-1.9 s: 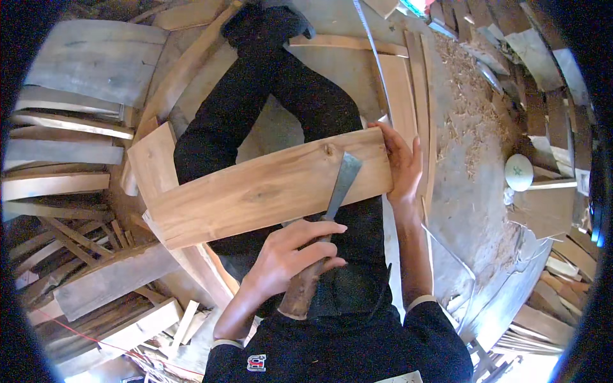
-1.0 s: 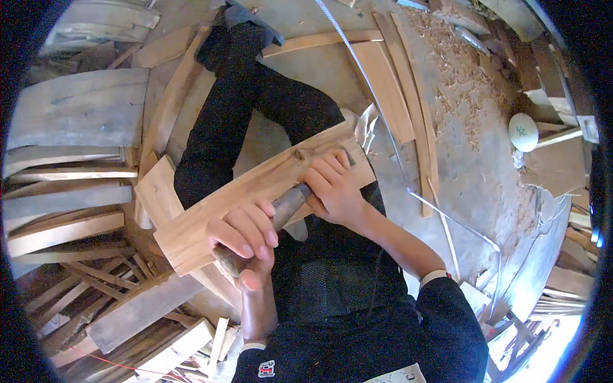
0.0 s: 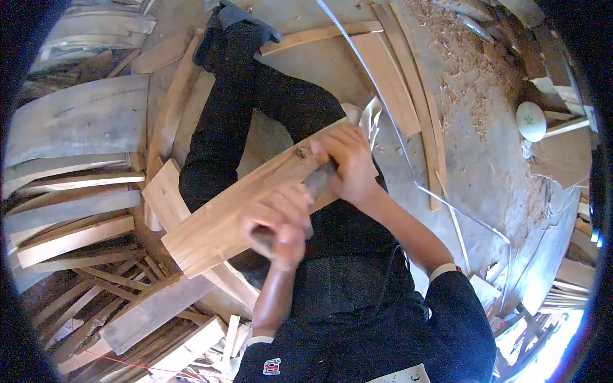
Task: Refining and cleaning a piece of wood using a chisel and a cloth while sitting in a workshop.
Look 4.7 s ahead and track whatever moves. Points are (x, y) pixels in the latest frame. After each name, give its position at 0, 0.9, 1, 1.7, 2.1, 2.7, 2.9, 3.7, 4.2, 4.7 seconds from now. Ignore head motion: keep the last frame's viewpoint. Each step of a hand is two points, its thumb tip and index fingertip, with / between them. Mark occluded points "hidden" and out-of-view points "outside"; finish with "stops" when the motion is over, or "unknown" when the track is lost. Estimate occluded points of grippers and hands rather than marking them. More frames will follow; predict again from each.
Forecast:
light wooden plank with a knot: (262, 196) (264, 199) (264, 199) (259, 203) (262, 202) (266, 201) (268, 200) (268, 201) (264, 199) (253, 210)
wooden-handled chisel: (311, 185) (289, 219) (287, 218) (265, 221) (259, 201) (247, 195) (248, 195) (249, 193) (260, 217) (295, 231)
left hand: (289, 232)/(279, 229) (289, 256)/(261, 215) (288, 253)/(261, 213) (271, 236)/(263, 201) (257, 226)/(260, 188) (246, 215)/(254, 179) (244, 216)/(254, 178) (248, 210)/(255, 174) (262, 234)/(258, 202) (296, 242)/(302, 208)
right hand: (313, 160)/(313, 150) (275, 219)/(278, 212) (277, 219)/(277, 209) (336, 125)/(335, 119) (334, 127)/(334, 120) (331, 128)/(333, 122) (331, 129)/(333, 122) (328, 130)/(331, 124) (331, 129)/(331, 124) (335, 127)/(333, 121)

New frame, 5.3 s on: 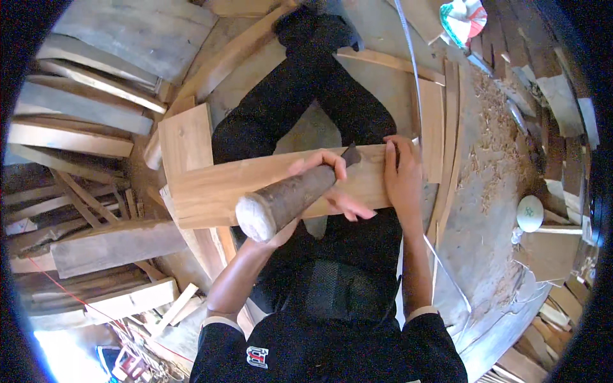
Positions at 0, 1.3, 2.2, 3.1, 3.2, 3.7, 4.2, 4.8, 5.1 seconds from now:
light wooden plank with a knot: (283, 187) (321, 183) (322, 186) (296, 216) (291, 212) (275, 225) (259, 221) (279, 218) (279, 218)
wooden-handled chisel: (311, 184) (333, 100) (321, 96) (266, 78) (242, 95) (284, 193) (166, 181) (270, 181) (265, 182)
left hand: (306, 167)/(342, 174) (327, 43)/(326, 69) (314, 50)/(311, 69) (300, 43)/(276, 69) (283, 77)/(257, 97) (280, 197)/(287, 183) (176, 153)/(167, 162) (249, 165)/(266, 169) (158, 203)/(195, 187)
right hand: (392, 144)/(392, 141) (387, 145)/(387, 143) (392, 146)/(385, 140) (365, 170)/(363, 157) (360, 171)/(359, 161) (358, 166)/(362, 156) (362, 134)/(370, 109) (422, 139)/(421, 132) (427, 148)/(424, 139)

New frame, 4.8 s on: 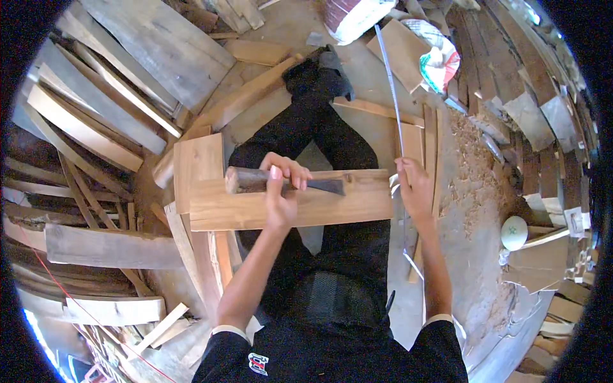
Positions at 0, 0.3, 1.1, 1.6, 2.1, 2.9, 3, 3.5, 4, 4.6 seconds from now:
light wooden plank with a knot: (292, 201) (292, 201) (290, 202) (296, 200) (302, 202) (310, 203) (308, 204) (309, 206) (303, 200) (303, 200)
wooden-handled chisel: (287, 182) (291, 177) (235, 210) (265, 179) (356, 211) (338, 197) (339, 191) (345, 160) (170, 232) (203, 259)
off-white cloth: (394, 184) (394, 184) (394, 184) (394, 184) hidden hidden hidden hidden hidden (450, 178)
left hand: (275, 165)/(284, 174) (188, 189)/(222, 183) (183, 180)/(213, 182) (216, 161)/(234, 169) (237, 173)/(247, 182) (238, 181)/(246, 187) (239, 181)/(248, 187) (279, 184)/(272, 187) (92, 245)/(106, 242) (236, 236)/(222, 230)
right hand: (403, 165)/(403, 161) (408, 174)/(406, 168) (386, 173)/(381, 164) (403, 181)/(395, 173) (395, 183)/(390, 176) (417, 193)/(395, 191) (417, 196)/(395, 194) (422, 209)/(405, 201) (398, 205)/(404, 203) (441, 192)/(441, 185)

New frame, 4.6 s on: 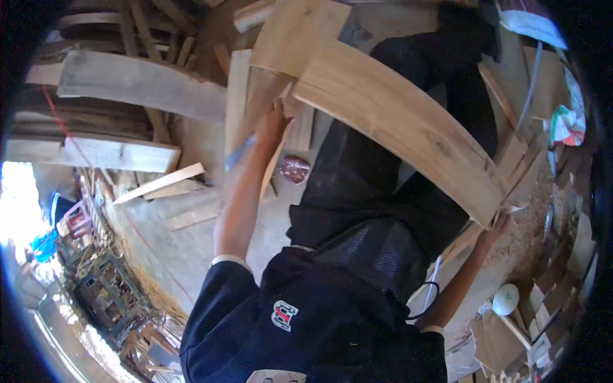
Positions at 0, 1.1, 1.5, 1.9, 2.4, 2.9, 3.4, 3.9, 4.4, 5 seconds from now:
off-white cloth: (512, 208) (496, 177) (462, 179) (477, 186) (485, 171) (496, 170) (536, 243) (370, 75) (420, 118) (353, 66)
round maroon and beige sanding disc: (294, 169) (294, 169) (284, 178) (248, 137) (406, 143) (441, 163) (441, 149) (492, 179) (451, 164) (481, 174)
left hand: (291, 119)/(279, 106) (296, 179)/(288, 160) (288, 180)/(283, 167) (240, 123)/(237, 127) (401, 182)/(423, 147) (428, 214)/(451, 168) (433, 197)/(454, 152) (350, 83)/(338, 65) (387, 142)/(418, 117) (345, 105)/(358, 71)
right hand: (501, 212)/(503, 206) (492, 178)/(496, 170) (438, 187)/(436, 175) (435, 201)/(439, 190) (452, 183)/(494, 165) (499, 195)/(492, 190) (541, 250)/(536, 247) (431, 145)/(427, 101) (419, 174)/(449, 145) (452, 179)/(490, 155)

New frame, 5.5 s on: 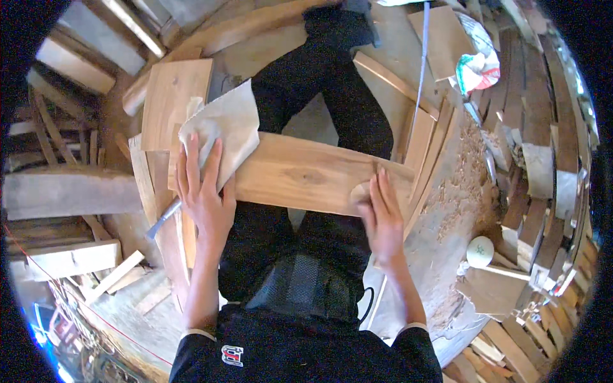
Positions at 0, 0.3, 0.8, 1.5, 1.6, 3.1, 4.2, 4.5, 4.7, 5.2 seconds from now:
round maroon and beige sanding disc: (369, 197) (373, 191) (381, 202) (387, 169) (386, 169) (391, 171) (389, 174) (404, 166) (391, 172) (389, 170)
right hand: (359, 206)/(376, 176) (368, 197)/(379, 172) (368, 209)/(386, 188) (391, 169)/(389, 162) (390, 169)/(388, 161) (388, 169)/(390, 164) (385, 171)/(387, 166) (393, 166)/(395, 160) (385, 170)/(387, 164) (387, 166)/(390, 160)

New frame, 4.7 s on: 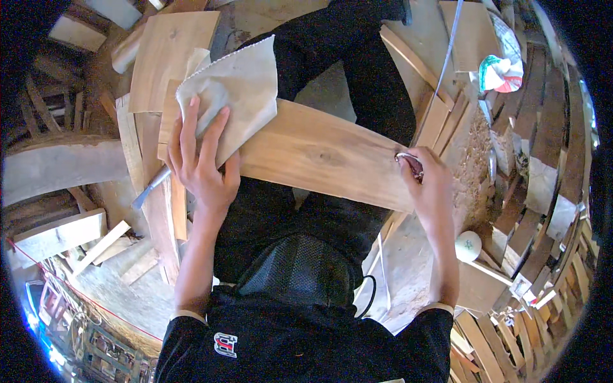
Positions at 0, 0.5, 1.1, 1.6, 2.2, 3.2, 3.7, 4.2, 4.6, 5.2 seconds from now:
round maroon and beige sanding disc: (410, 165) (408, 163) (425, 156) (415, 162) (410, 162) (399, 165) (395, 151) (389, 153) hidden hidden
left hand: (227, 147)/(227, 112) (227, 146)/(226, 112) (228, 148)/(227, 114) (227, 153)/(225, 118) (222, 148)/(222, 114) (221, 146)/(217, 115) (222, 146)/(220, 116) (218, 150)/(217, 119) (221, 143)/(223, 112) unknown
right hand: (403, 162)/(406, 156) (407, 158)/(411, 153) (415, 153)/(417, 148) (409, 162)/(411, 156) (403, 159)/(409, 154) (392, 165)/(398, 159) (392, 161)/(394, 154) (389, 160)/(393, 150) (476, 131)/(482, 130) (397, 167)/(396, 155)

